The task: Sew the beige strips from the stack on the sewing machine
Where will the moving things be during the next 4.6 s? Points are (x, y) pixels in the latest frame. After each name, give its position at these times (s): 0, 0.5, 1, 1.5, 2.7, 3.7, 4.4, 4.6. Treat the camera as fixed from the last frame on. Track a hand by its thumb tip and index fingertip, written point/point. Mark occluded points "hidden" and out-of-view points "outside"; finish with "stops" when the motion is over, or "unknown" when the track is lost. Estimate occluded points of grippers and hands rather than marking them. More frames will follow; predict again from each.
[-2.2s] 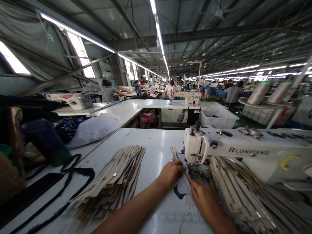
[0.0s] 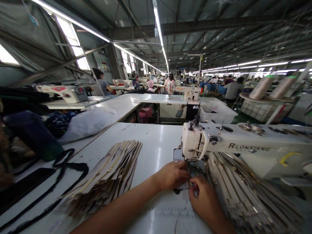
beige zipper strip: (187, 179) (186, 181) (187, 179) (187, 171) (173, 148) (193, 197) (193, 200) (193, 201)
left hand: (187, 181)/(191, 179) (187, 181)/(191, 181) (186, 179)/(190, 179) (185, 177)/(188, 170) (169, 168)/(177, 161) (191, 179)/(187, 179) (187, 177)/(190, 178) (187, 179)/(192, 176)
right hand: (194, 185)/(190, 184) (193, 187)/(194, 196) (193, 184)/(189, 184) (192, 179)/(188, 171) (191, 182)/(184, 180) (200, 176)/(191, 176) (194, 180)/(189, 179) (194, 179)/(189, 180)

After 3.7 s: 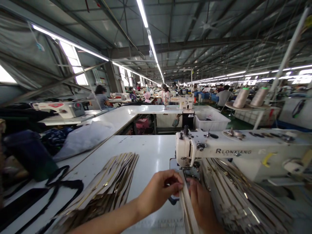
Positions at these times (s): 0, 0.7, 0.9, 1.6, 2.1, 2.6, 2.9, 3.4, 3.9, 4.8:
beige zipper strip: (187, 205) (190, 211) (190, 213) (189, 213) (189, 213) (189, 215) (189, 217) (189, 214) (189, 214) (185, 205)
left hand: (184, 186)/(181, 186) (183, 187)/(186, 187) (183, 188)/(188, 185) (183, 184)/(186, 187) (183, 180)/(186, 183) (182, 184)/(185, 184) (183, 183)/(188, 180) (182, 184)/(189, 185) (183, 185)/(186, 186) (181, 182)/(184, 182)
right hand: (194, 183)/(186, 185) (190, 188)/(185, 189) (190, 188)/(185, 189) (190, 189)/(185, 188) (189, 188)/(184, 184) (188, 186)/(184, 182) (189, 186)/(184, 184) (192, 203)/(187, 197) (194, 203)/(186, 196) (187, 185)/(183, 180)

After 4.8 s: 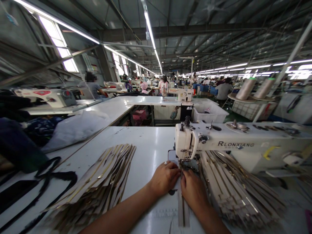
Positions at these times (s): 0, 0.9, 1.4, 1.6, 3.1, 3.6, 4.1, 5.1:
beige zipper strip: (182, 195) (172, 188) (89, 153) (106, 170) (106, 167) stops
beige zipper strip: hidden hidden hidden hidden hidden hidden (167, 182) (176, 176)
left hand: (179, 174)/(182, 173) (170, 173)/(175, 171) (96, 148)/(99, 151) (105, 166)/(101, 168) unknown

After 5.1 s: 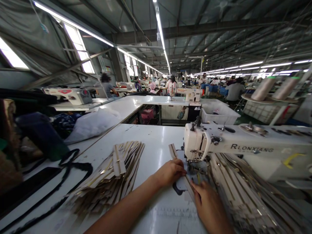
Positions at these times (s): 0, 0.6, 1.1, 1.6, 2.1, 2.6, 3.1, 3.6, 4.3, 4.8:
beige zipper strip: (184, 175) (186, 170) (187, 171) (188, 174) (188, 175) (189, 183) (189, 184) (189, 180) (188, 170) (188, 167)
left hand: (185, 174)/(189, 175) (188, 166)/(188, 168) (189, 163)/(190, 167) (188, 168)/(189, 168) (186, 171)/(187, 164) (188, 182)/(194, 181) (189, 182)/(193, 182) (188, 178)/(191, 178) (187, 178)/(190, 165) (186, 178)/(189, 165)
right hand: (198, 189)/(190, 182) (195, 183)/(188, 179) (194, 181)/(189, 175) (194, 182)/(189, 178) (195, 182)/(189, 176) (198, 189)/(193, 190) (197, 190)/(192, 191) (196, 185)/(190, 178) stops

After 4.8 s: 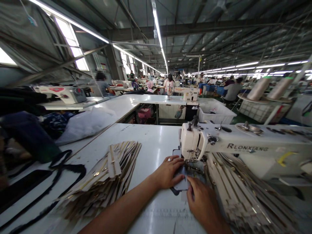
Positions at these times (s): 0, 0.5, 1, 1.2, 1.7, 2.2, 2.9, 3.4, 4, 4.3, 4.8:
beige zipper strip: (185, 166) (171, 165) (171, 176) (180, 193) (193, 205) stops
left hand: (183, 178)/(186, 165) (181, 205)/(184, 196) (175, 189)/(181, 188) (181, 201)/(186, 203) (196, 185)/(188, 194) (185, 178)/(187, 180) (186, 180)/(191, 176) (186, 180)/(190, 179) (186, 175)/(189, 174) (186, 173)/(189, 173) (186, 176)/(188, 174)
right hand: (193, 186)/(186, 178) (194, 185)/(187, 178) (197, 183)/(190, 174) (198, 182)/(191, 174) (197, 180)/(190, 177) (192, 181)/(187, 181) (193, 181)/(188, 182) (192, 181)/(188, 180) (192, 183)/(187, 174) stops

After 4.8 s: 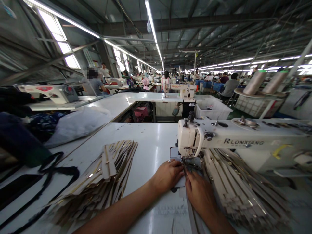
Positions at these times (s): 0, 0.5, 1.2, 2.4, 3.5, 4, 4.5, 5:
beige zipper strip: (190, 203) (190, 204) (190, 203) (186, 197) (176, 186) (88, 138) (94, 154) (100, 168)
left hand: (184, 173)/(185, 172) (185, 173)/(190, 171) (185, 175)/(190, 174) (182, 174)/(184, 174) (172, 177)/(177, 171) (98, 141)/(98, 142) unknown
right hand: (189, 178)/(185, 170) (190, 179)/(185, 174) (194, 193)/(187, 185) (188, 173)/(184, 169) (185, 178)/(178, 169) (185, 179)/(179, 172) stops

